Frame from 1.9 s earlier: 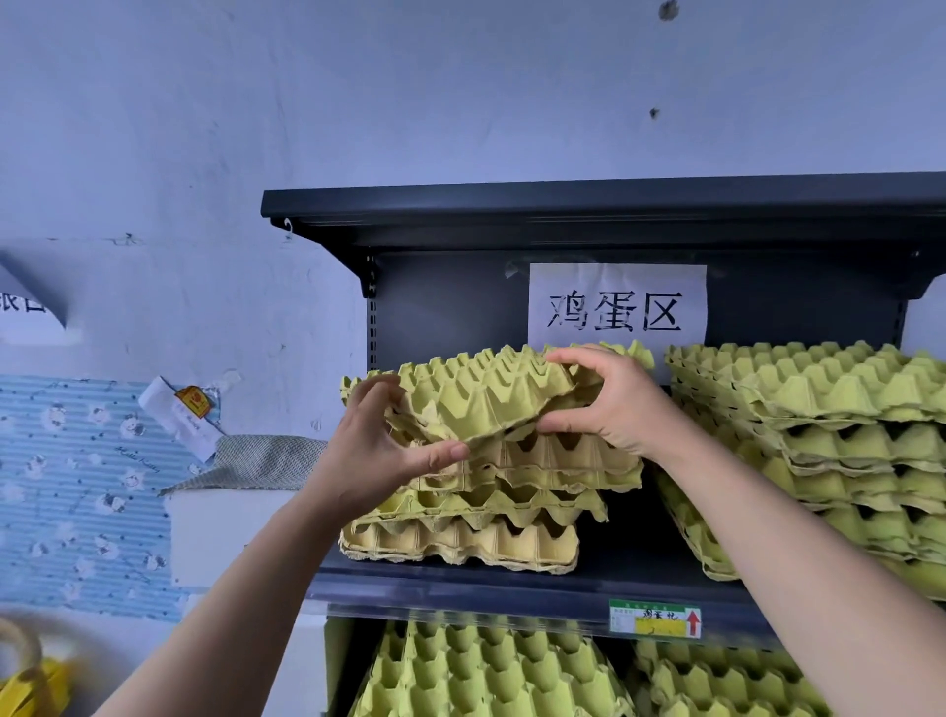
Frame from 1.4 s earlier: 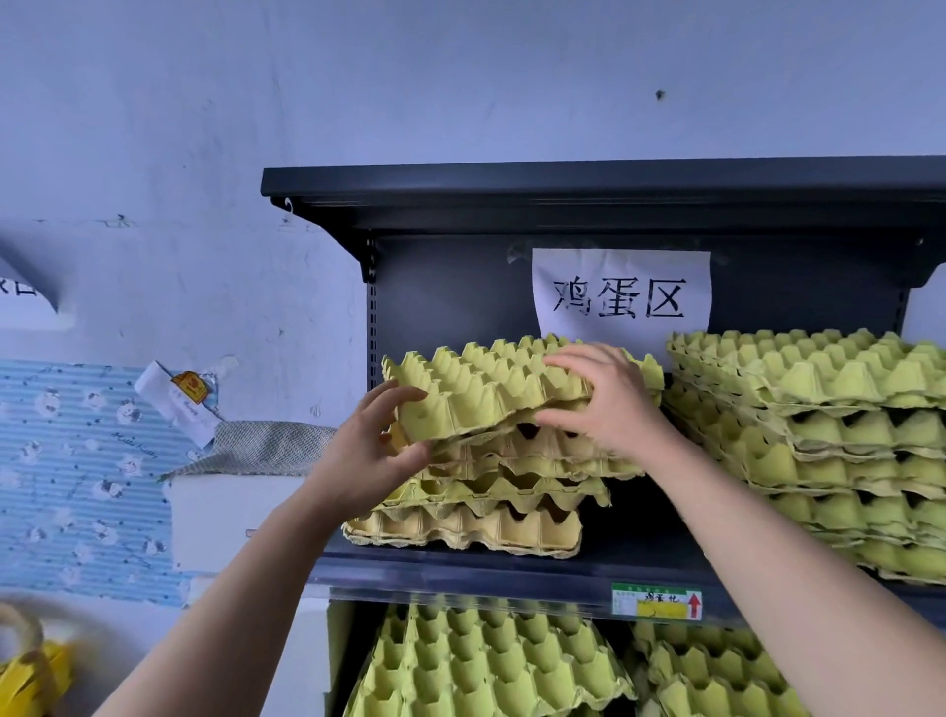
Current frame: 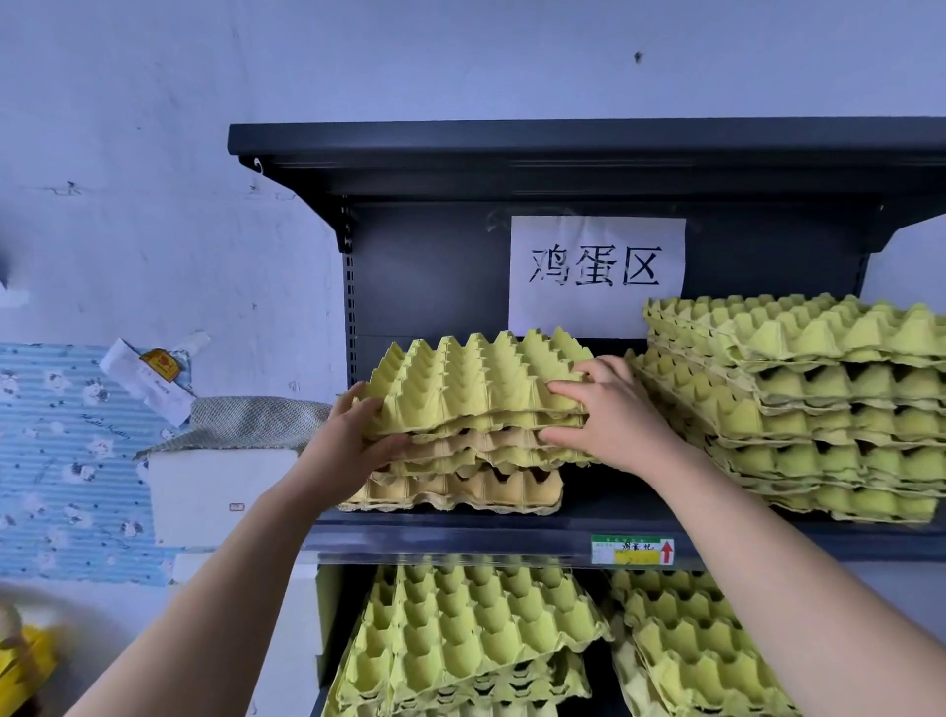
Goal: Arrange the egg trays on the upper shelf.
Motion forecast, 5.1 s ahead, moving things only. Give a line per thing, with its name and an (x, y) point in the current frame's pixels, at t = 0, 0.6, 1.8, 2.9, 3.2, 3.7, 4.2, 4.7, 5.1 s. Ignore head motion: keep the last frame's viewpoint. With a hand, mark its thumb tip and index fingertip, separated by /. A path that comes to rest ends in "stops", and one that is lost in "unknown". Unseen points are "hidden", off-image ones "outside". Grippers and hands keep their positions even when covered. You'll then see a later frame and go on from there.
stack of yellow and tan egg trays: (476, 392) (484, 399) (479, 382) (491, 382) (482, 376) (445, 366) (484, 365) (445, 384) (451, 379)
left hand: (408, 441)/(386, 401) (432, 459)/(421, 392) (440, 434)/(421, 358) (522, 424)/(515, 339) (484, 423)/(487, 338) (433, 417)/(441, 332) (414, 423)/(413, 307) (382, 448)/(371, 378) (379, 437)/(368, 369)
right hand: (538, 430)/(546, 374) (560, 442)/(553, 373) (539, 420)/(528, 345) (598, 427)/(594, 331) (587, 402)/(569, 312) (523, 391)/(513, 316) (498, 394)/(496, 325) (504, 422)/(511, 336) (533, 412)/(526, 366)

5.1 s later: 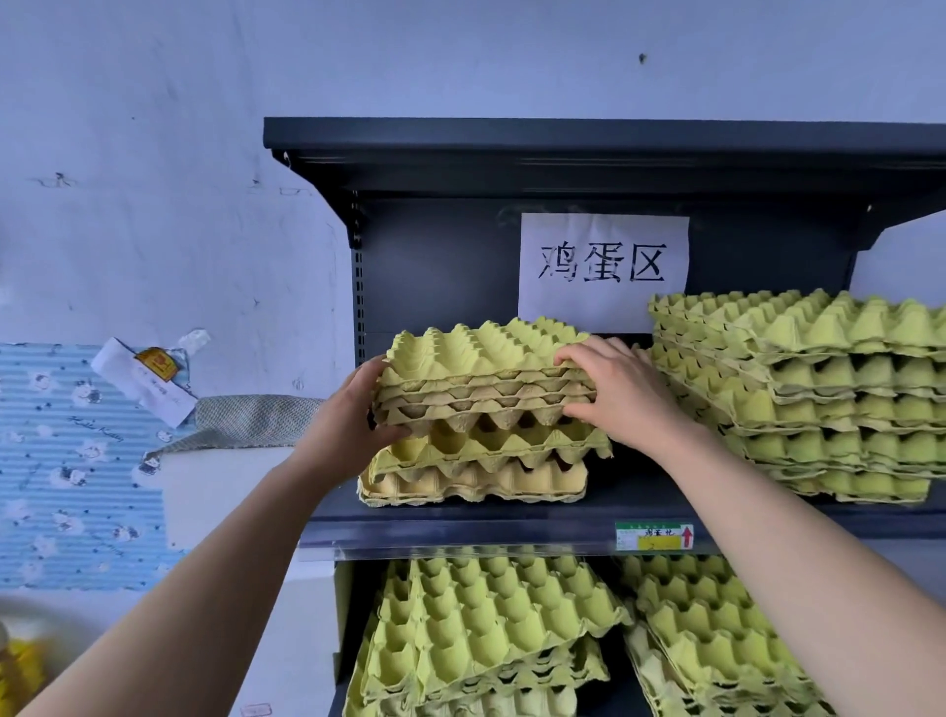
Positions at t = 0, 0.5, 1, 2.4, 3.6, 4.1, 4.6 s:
stack of yellow and tan egg trays: (480, 374) (476, 401) (487, 397) (480, 393) (493, 380) (488, 411) (496, 411)
left hand: (410, 432)/(397, 365) (421, 464)/(393, 420) (417, 465)/(398, 409) (460, 433)/(443, 374) (405, 418)/(397, 355) (433, 472)/(428, 370) (457, 484)/(427, 409)
right hand: (561, 405)/(554, 360) (544, 431)/(530, 376) (560, 445)/(566, 393) (582, 461)/(569, 355) (548, 446)/(536, 354) (526, 471)/(514, 386) (563, 455)/(555, 376)

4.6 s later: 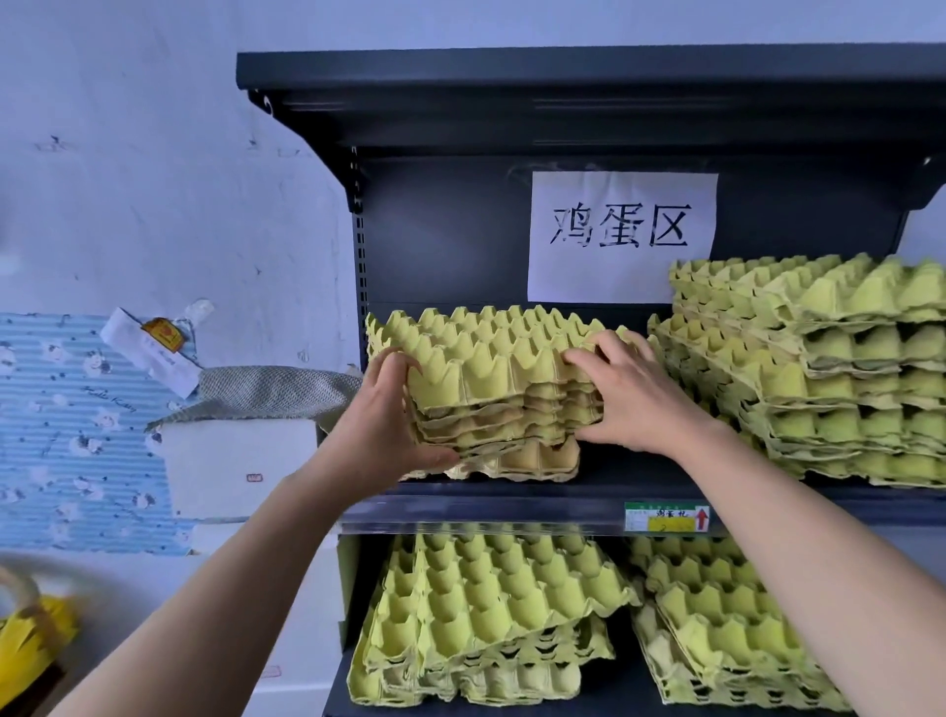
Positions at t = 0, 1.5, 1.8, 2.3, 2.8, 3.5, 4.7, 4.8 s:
stack of yellow and tan egg trays: (495, 381) (447, 373) (455, 389) (493, 393) (493, 395) (476, 394) stops
stack of yellow egg trays: (816, 347) (816, 347) (816, 347) (816, 347) (816, 347) (856, 334) (852, 354) (858, 348)
left hand: (454, 459)/(423, 380) (385, 438)/(335, 350) (395, 445)/(348, 360) (433, 448)/(389, 367) (441, 434)/(378, 359) (863, 333)/(822, 258) (869, 382)/(857, 304) (869, 372)/(857, 296)
right hand: (570, 430)/(562, 346) (529, 431)/(525, 346) (526, 451)/(528, 358) (561, 454)/(570, 358) (572, 430)/(597, 358) outside outside outside

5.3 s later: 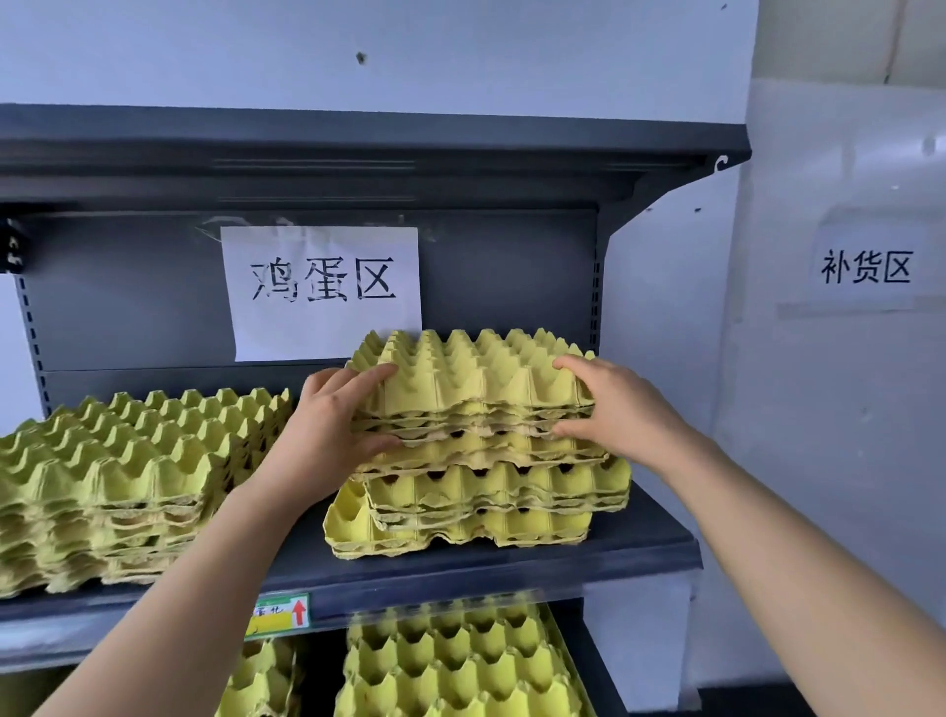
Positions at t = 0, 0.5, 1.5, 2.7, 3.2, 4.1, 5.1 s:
stack of yellow egg trays: (473, 399) (477, 409) (497, 430) (456, 428) (454, 444) (462, 450) (496, 507)
left hand: (402, 440)/(391, 358) (413, 471)/(396, 369) (450, 528)/(419, 393) (399, 512)/(370, 394) (410, 527)/(364, 421) (415, 416)/(361, 382) (430, 388)/(419, 380)
right hand: (547, 424)/(551, 351) (559, 469)/(555, 365) (587, 482)/(595, 381) (547, 469)/(563, 387) (537, 490)/(552, 409) (538, 406)/(555, 361) (496, 378)/(497, 379)

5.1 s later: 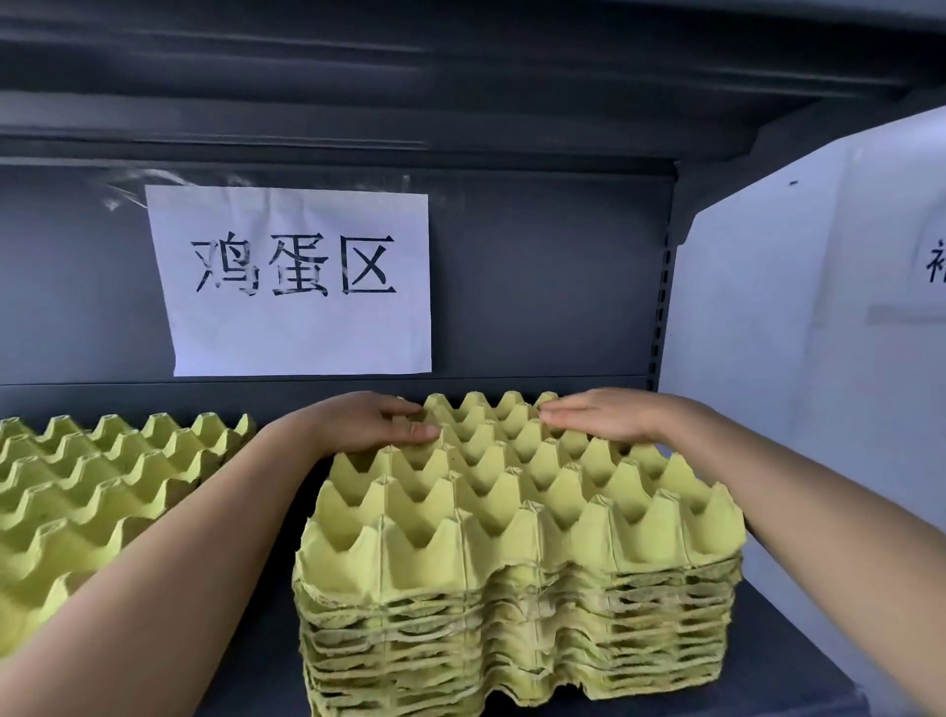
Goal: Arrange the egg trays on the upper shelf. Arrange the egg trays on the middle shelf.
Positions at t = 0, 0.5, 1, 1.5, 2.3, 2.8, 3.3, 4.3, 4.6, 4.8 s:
stack of yellow egg trays: (514, 547) (518, 524) (498, 491) (519, 463) stops
left hand: (444, 429)/(426, 406) (437, 491)/(437, 419) (434, 627)/(395, 485) outside outside outside outside outside outside outside
right hand: (538, 413)/(534, 407) (533, 463)/(513, 418) (525, 552)/(511, 476) outside outside outside outside outside outside outside

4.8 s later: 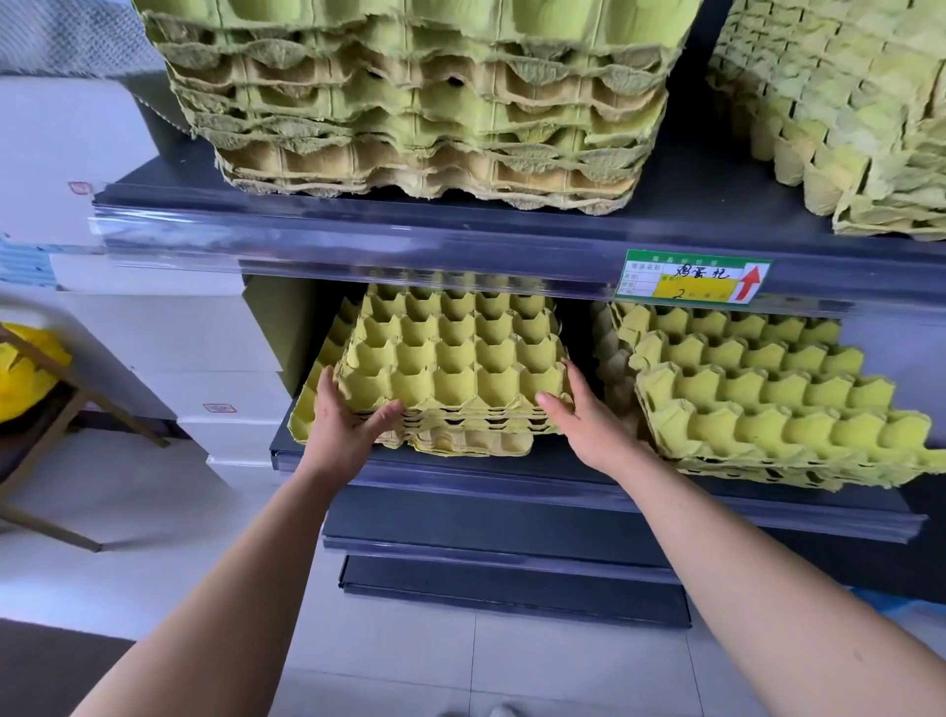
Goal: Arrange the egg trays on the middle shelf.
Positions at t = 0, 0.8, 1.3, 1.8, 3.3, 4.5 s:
stack of yellow egg trays: (452, 358) (423, 351) (410, 353) (421, 355) (446, 375) (407, 358)
left hand: (403, 403)/(338, 369) (366, 376)/(319, 343) (358, 396)/(317, 369) (361, 370)/(307, 360) (358, 403)/(359, 355) (314, 340)/(311, 332)
right hand: (537, 391)/(562, 354) (509, 378)/(535, 347) (496, 391)/(523, 362) (511, 397)/(545, 365) (557, 344)/(600, 307) (532, 398)/(543, 390)

